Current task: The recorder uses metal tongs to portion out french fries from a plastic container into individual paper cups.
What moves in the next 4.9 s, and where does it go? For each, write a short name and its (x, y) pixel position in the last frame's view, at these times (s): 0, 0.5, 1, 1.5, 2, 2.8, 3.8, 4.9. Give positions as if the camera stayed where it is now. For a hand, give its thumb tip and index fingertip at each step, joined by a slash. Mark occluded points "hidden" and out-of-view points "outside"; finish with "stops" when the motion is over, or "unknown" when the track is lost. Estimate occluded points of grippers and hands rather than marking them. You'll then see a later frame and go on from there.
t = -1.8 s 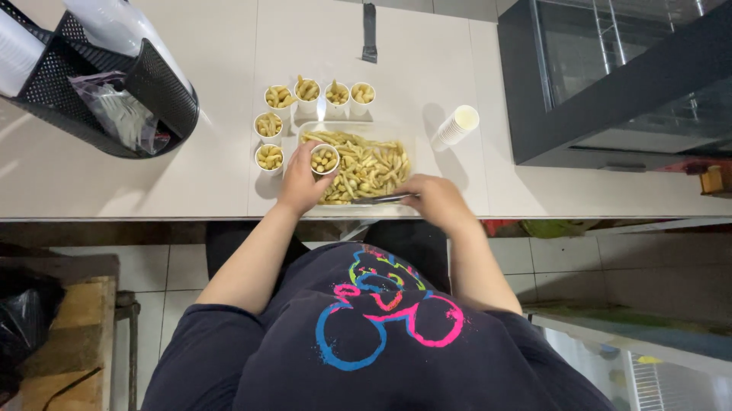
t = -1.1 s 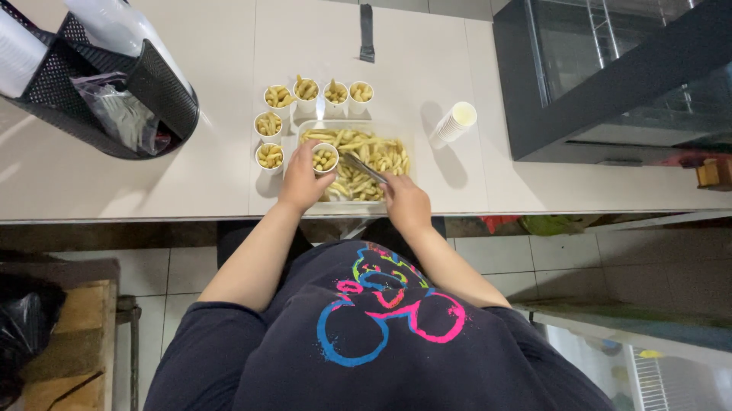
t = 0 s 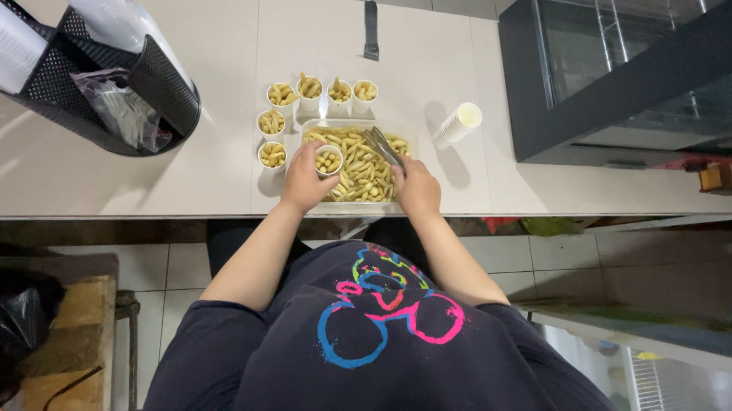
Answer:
metal tongs: (384, 148) (396, 148) (368, 159) (401, 154) (390, 153) (384, 158) (370, 169) (372, 193)
left hand: (336, 174)/(322, 145) (350, 171)/(333, 143) (349, 171)/(328, 142) (347, 173)/(333, 146) (354, 176)/(338, 147) (353, 176)/(336, 148) (349, 174)/(332, 145) (348, 172)/(332, 146)
right hand: (395, 168)/(399, 157) (411, 167)/(412, 159) (388, 181)/(390, 165) (413, 171)/(417, 161) (402, 169)/(404, 165) (395, 173)/(396, 167) (391, 187)/(390, 170) (381, 188)/(388, 196)

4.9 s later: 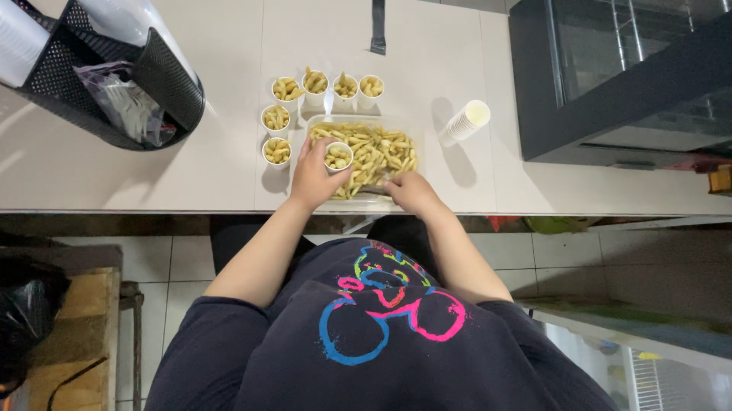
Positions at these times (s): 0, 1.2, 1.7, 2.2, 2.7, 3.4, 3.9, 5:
metal tongs: (375, 190) (381, 186) (387, 156) (375, 149) (416, 158) (398, 194) (370, 182) (422, 136)
right hand: (385, 185)/(391, 193) (401, 193)/(398, 183) (412, 174)/(410, 158) (397, 171)/(396, 155) (430, 178)/(429, 173) (413, 189)/(413, 189) (367, 182)/(370, 186) (435, 158)/(439, 153)

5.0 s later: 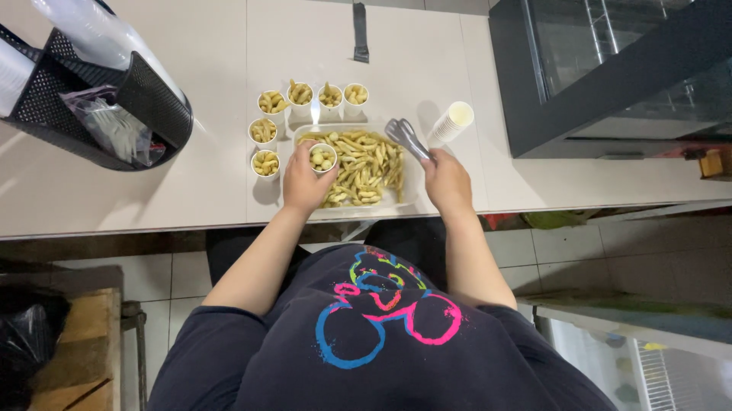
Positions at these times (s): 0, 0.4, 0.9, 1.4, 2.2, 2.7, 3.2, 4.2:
metal tongs: (409, 140) (356, 143) (364, 147) (359, 159) (387, 165) (387, 185) (387, 184) (413, 191)
paper cup filled with fries: (321, 159) (323, 160) (323, 160) (322, 160) (322, 161) (323, 160) (332, 164) (361, 172)
left hand: (337, 166)/(317, 143) (335, 171)/(317, 145) (337, 170)/(318, 146) (338, 168)/(315, 146) (337, 170)/(318, 147) (338, 171)/(323, 146) (345, 177)/(331, 148) (368, 190)/(360, 136)
right hand: (423, 161)/(428, 156) (373, 165)/(378, 148) (385, 166)/(385, 155) (382, 176)/(380, 163) (403, 179)/(404, 164) (409, 202)/(403, 179) (415, 190)/(413, 183) (356, 201)/(367, 154)

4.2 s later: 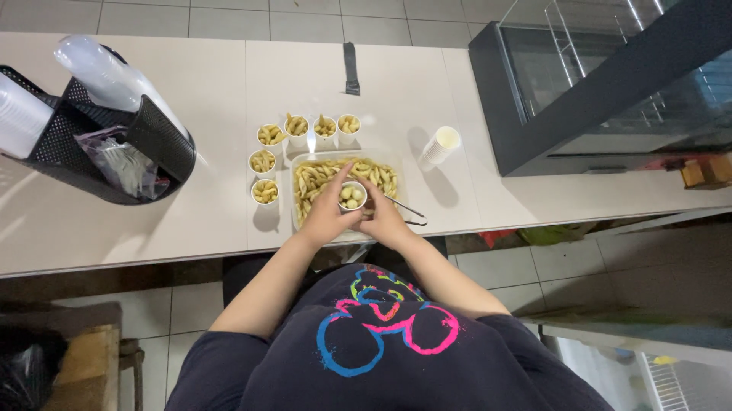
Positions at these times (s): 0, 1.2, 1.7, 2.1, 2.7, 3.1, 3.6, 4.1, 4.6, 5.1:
paper cup filled with fries: (352, 196) (390, 125) (384, 133) (381, 132) (373, 129) stops
stack of white paper cups: (440, 148) (440, 148) (440, 148) (440, 148) (440, 148) (440, 148) (442, 141) (433, 129) (410, 115) (357, 158)
left hand: (359, 213)/(349, 163) (360, 153)/(347, 125) (359, 144)/(356, 130) (358, 143)/(356, 131) (358, 140)/(358, 133) (419, 181)/(420, 174) (434, 190)/(433, 176) (443, 184)/(432, 173) (418, 185)/(410, 174) (372, 227)/(362, 219)
right hand: (349, 224)/(358, 179) (380, 125)/(398, 105) (381, 131)/(394, 111) (380, 131)/(394, 110) (403, 126)/(422, 99) (443, 148)/(490, 131) (427, 144)/(456, 135) (425, 133)/(447, 121) (396, 125)/(422, 108) (342, 172)/(365, 148)

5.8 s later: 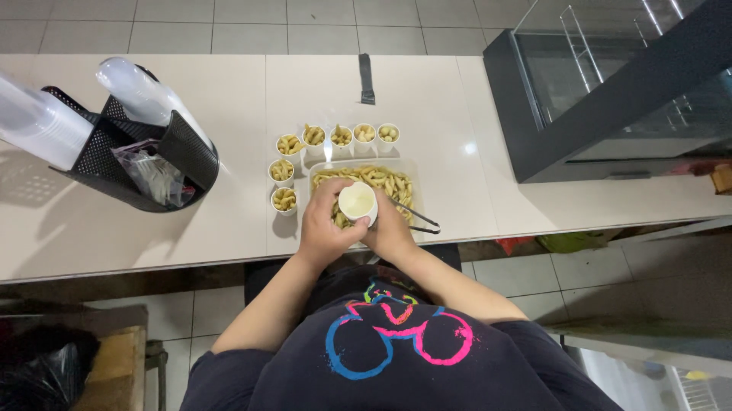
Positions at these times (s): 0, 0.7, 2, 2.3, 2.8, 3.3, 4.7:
metal tongs: (414, 219) (414, 219) (414, 219) (414, 219) (371, 215) (372, 221) (384, 206)
stack of white paper cups: (359, 207) (357, 196) (357, 124) (374, 156) stops
white paper cup: (356, 200) (343, 179) (306, 189) (305, 194) (302, 196) (307, 197) (300, 196)
left hand: (364, 219)/(349, 184) (344, 202)/(340, 195) (318, 202)/(297, 174) (316, 205)/(300, 177) (317, 206)/(296, 177) (324, 203)/(298, 183) (318, 198)/(291, 183)
right hand: (355, 224)/(362, 193) (360, 208)/(370, 180) (366, 169)/(393, 143) (393, 184)/(398, 181) (377, 233)/(382, 212) (377, 227)/(381, 229) (389, 208)/(392, 212)

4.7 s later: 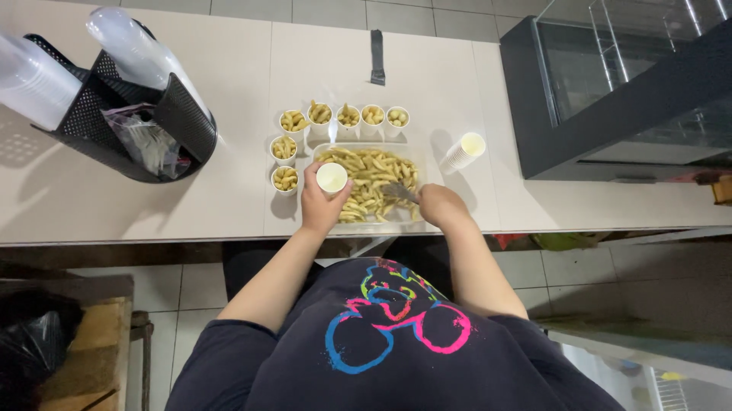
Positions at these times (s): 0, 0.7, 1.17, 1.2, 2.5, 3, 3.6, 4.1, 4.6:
metal tongs: (403, 193) (367, 199) (392, 166) (387, 167) (368, 183) (367, 192) (392, 177) (377, 174) (383, 175)
white paper cup: (332, 179) (323, 176) (321, 174) (321, 175) (331, 175) (333, 176) (352, 187) (347, 183) (345, 181)
left hand: (351, 183)/(323, 165) (343, 180)/(318, 163) (341, 179)/(318, 162) (341, 179)/(317, 162) (347, 184)/(324, 162) (342, 188)/(330, 163) (352, 202)/(357, 172) (351, 196)/(349, 167) (349, 194)/(344, 166)
right hand: (418, 198)/(419, 202) (385, 207)/(379, 200) (409, 185)/(406, 173) (405, 183)/(402, 170) (390, 200)/(385, 184) (391, 208)/(385, 191) (401, 201)/(406, 179) (395, 197)/(393, 176) (401, 183)/(396, 173)

